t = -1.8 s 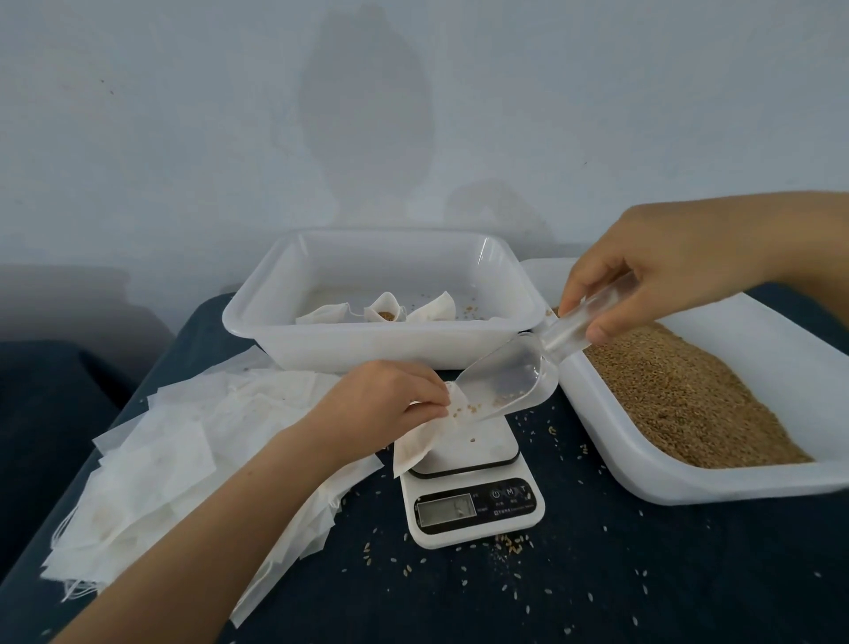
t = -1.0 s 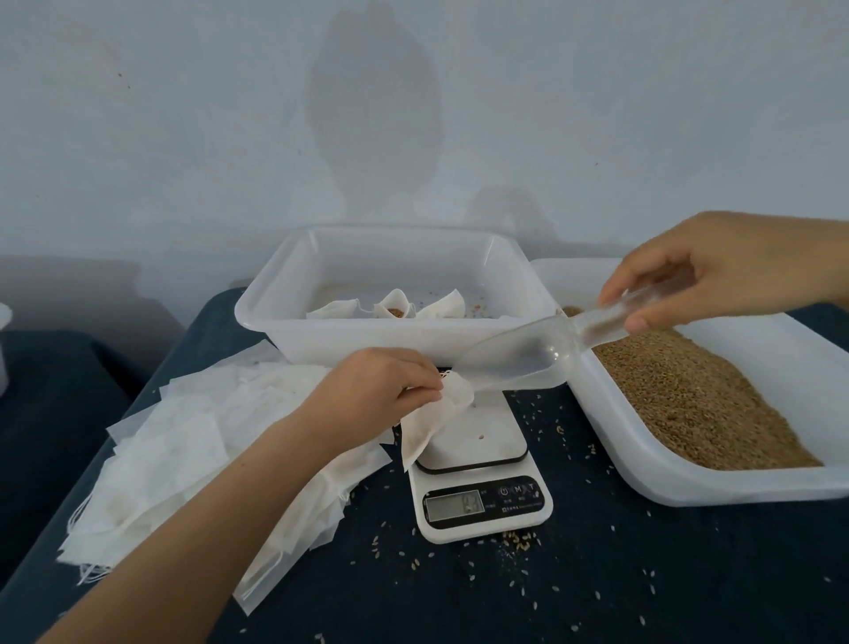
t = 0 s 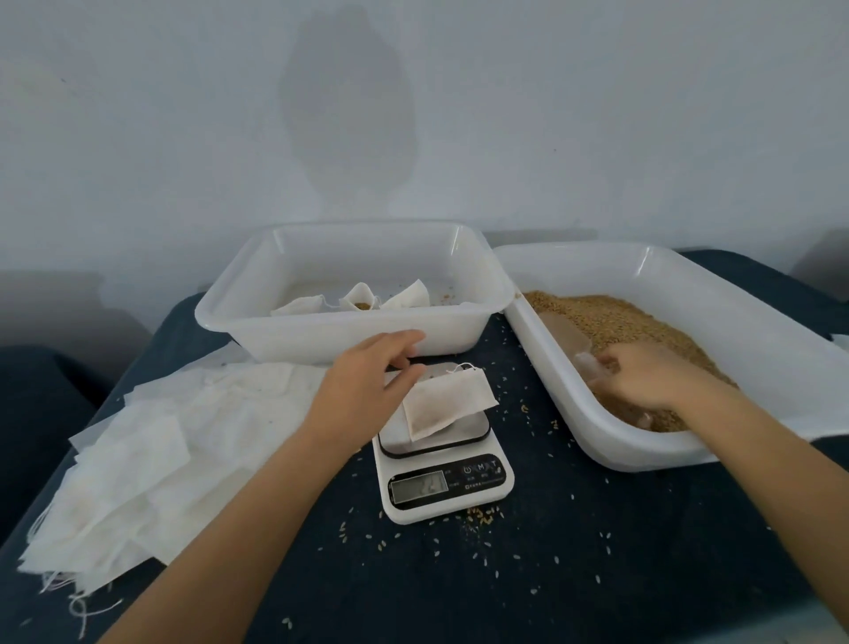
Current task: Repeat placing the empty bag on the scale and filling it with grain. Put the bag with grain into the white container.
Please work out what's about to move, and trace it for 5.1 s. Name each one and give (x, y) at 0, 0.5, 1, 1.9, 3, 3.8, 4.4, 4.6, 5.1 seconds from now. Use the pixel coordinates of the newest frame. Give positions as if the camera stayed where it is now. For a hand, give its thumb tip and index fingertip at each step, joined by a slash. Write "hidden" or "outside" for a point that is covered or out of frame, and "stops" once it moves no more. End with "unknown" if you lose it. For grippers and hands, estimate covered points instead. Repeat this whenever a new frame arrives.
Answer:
white drawstring bag: (447, 402) (447, 402) (447, 402) (422, 347) (459, 300) stops
white drawstring bag: hidden hidden hidden hidden hidden (319, 410) (391, 386) (405, 382) (421, 384)
left hand: (419, 366)/(424, 333) (371, 429)/(377, 428) (369, 425)/(360, 460) (375, 427)/(367, 463) (322, 436)/(323, 441) (304, 392)/(314, 396) (375, 378)/(372, 362) (395, 371)/(381, 364) (412, 349)/(414, 355)
right hand: (577, 362)/(591, 364) (473, 426)/(479, 453) (496, 417)/(494, 417) (411, 318)/(393, 297) (441, 278)/(429, 281) (300, 393)/(328, 403) (383, 357)/(378, 360) (413, 340)/(412, 345) (524, 287)/(542, 306)

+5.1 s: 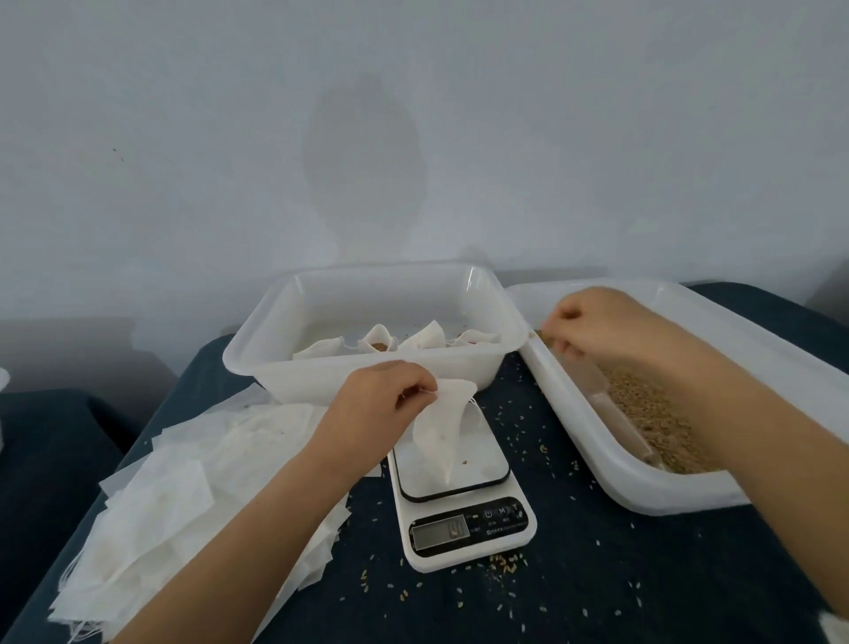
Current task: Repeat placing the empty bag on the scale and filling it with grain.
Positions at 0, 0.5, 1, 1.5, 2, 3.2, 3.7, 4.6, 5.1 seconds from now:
clear plastic scoop: (594, 392) (596, 384) (682, 379) (598, 363) (586, 320) (534, 400) (534, 398) (530, 389) (530, 390)
white drawstring bag: (442, 425) (468, 435) (471, 436) (459, 437) (444, 425) (423, 441) (421, 446) (432, 443) (433, 443)
left hand: (432, 390)/(434, 395) (456, 403)/(461, 408) (465, 413)/(456, 422) (448, 413)/(441, 420) (432, 393)/(429, 403) (442, 412)/(440, 415) (448, 410)/(448, 416) (451, 406)/(452, 408) (451, 407)/(452, 409)
right hand: (539, 327)/(558, 346) (600, 387)/(630, 405) (716, 361)/(734, 354) (609, 366)/(623, 379) (624, 342)/(617, 319) (600, 403)/(561, 379) (597, 395)/(556, 382) (593, 379)/(552, 370) (597, 378)/(556, 365)

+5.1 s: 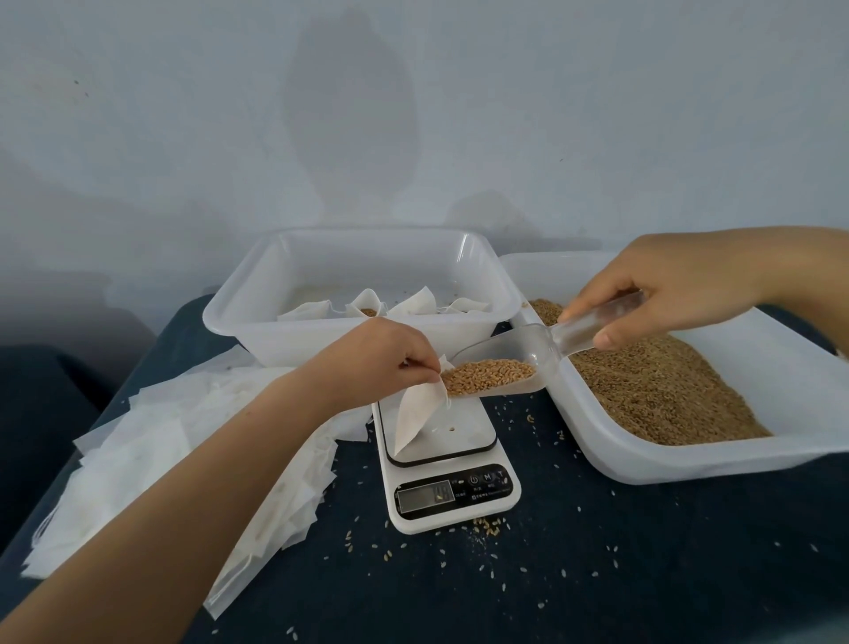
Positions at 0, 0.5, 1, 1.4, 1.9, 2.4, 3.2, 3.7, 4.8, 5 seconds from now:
clear plastic scoop: (521, 357) (523, 356) (513, 374) (527, 347) (533, 348) (521, 337) (519, 340) (541, 348) (526, 352) (525, 349)
white drawstring bag: (419, 409) (421, 408) (414, 398) (422, 387) (410, 386) (435, 403) (437, 401) (434, 407) stops
left hand: (439, 373)/(440, 375) (439, 374)/(441, 377) (418, 355)/(422, 360) (420, 338)/(414, 351) (411, 337)/(404, 346) (453, 373)/(463, 345) (440, 373)/(443, 344) (453, 365)/(456, 363) (444, 368)/(454, 370) (440, 367)/(452, 370)
right hand: (590, 347)/(549, 333) (589, 346)/(549, 334) (582, 393)/(549, 364) (604, 389)/(571, 347) (603, 387)/(572, 346) (576, 372)/(565, 336) (571, 374)/(564, 341) (600, 386)/(581, 347) (582, 326)/(554, 325) (583, 323)/(554, 324)

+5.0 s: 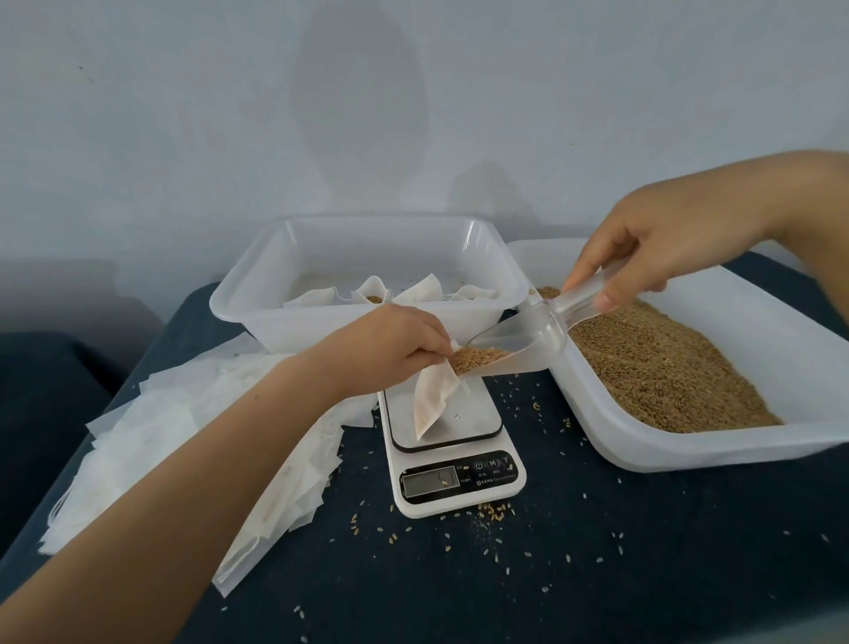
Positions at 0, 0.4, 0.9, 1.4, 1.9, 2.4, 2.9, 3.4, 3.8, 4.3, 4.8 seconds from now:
clear plastic scoop: (531, 333) (527, 319) (531, 330) (532, 328) (540, 314) (609, 346) (600, 355) (597, 356) (598, 357) (604, 354) (607, 355)
white drawstring bag: (435, 393) (434, 393) (438, 388) (422, 375) (451, 391) (449, 390) (449, 389) (459, 382) (458, 389) (447, 387) (456, 333)
left hand: (445, 352)/(457, 356) (443, 350)/(456, 350) (432, 343)/(443, 346) (414, 329)/(418, 340) (460, 365)/(474, 328) (424, 370)/(430, 352) (423, 405)/(430, 381) (448, 385)/(450, 357) (463, 363)/(457, 353) (450, 365)/(447, 370) (441, 305)/(450, 307)
right hand: (590, 306)/(560, 308) (586, 290)/(553, 287) (623, 312)/(569, 296) (605, 368)/(575, 328) (602, 358)/(590, 317) (618, 347)/(635, 373) (602, 374)/(623, 387) (597, 375)/(621, 389) (594, 370)/(627, 396) (612, 365)/(632, 353) (551, 324)/(549, 290)

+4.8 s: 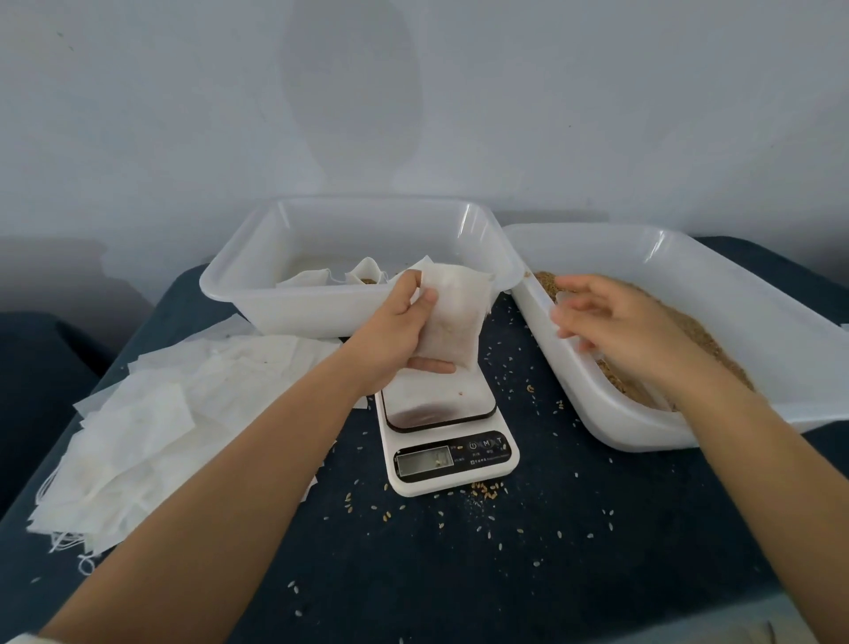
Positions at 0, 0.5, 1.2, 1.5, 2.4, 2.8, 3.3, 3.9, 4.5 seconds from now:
white drawstring bag: (452, 315) (508, 261) (591, 294) (587, 293) (528, 284) (423, 353) (421, 360) stops
left hand: (438, 285)/(447, 288) (516, 288)/(504, 264) (570, 295)/(577, 285) (561, 291)/(572, 282) (536, 298)/(527, 290) (401, 323)/(404, 322) (373, 359)/(367, 336) (354, 378)/(366, 404) (363, 385)/(368, 393)
right hand: (549, 305)/(547, 272) (537, 257)/(536, 258) (606, 309)/(612, 313) (598, 317)/(617, 322) (541, 265)/(550, 258) (423, 322)/(425, 312) (440, 324)/(442, 302) (503, 353)/(500, 368) (433, 336)/(439, 332)

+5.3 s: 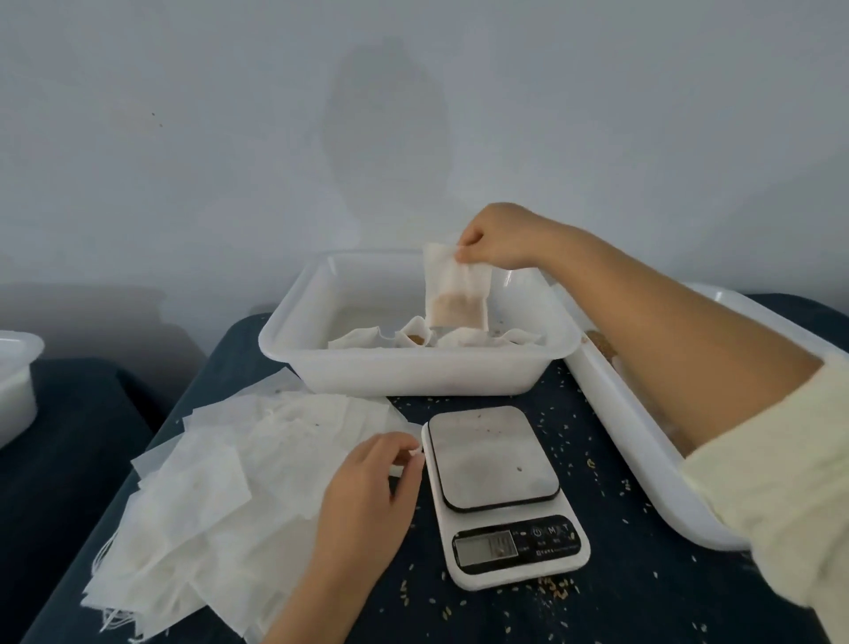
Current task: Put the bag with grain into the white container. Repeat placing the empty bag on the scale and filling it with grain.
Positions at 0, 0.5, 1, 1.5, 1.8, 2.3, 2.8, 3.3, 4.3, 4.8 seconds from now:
clear plastic scoop: (674, 417) (674, 417) (674, 417) (674, 417) (674, 417) (674, 417) (674, 417) (674, 417) (670, 411) (679, 380)
white drawstring bag: (458, 289) (442, 324) stops
white drawstring bag: (195, 487) (195, 487) (195, 487) (177, 483) (246, 439) (411, 544) (465, 525) (483, 514) (507, 462) (509, 460)
left hand: (423, 454)/(428, 450) (378, 536)/(373, 485) (370, 496)/(371, 467) (200, 477)/(215, 484) (188, 415)/(222, 419) (391, 486)/(406, 515) (451, 526)/(473, 492) (478, 519)/(458, 505) (503, 439)/(503, 432) (500, 438)/(506, 428)
right hand: (458, 255)/(463, 265) (450, 314)/(448, 317) (362, 414)/(356, 413) (323, 481)/(313, 478) (299, 462)/(300, 436) (417, 498)/(400, 482) (441, 513)/(440, 469) (471, 463)/(465, 448) (682, 431)/(697, 420) (702, 384)/(731, 401)

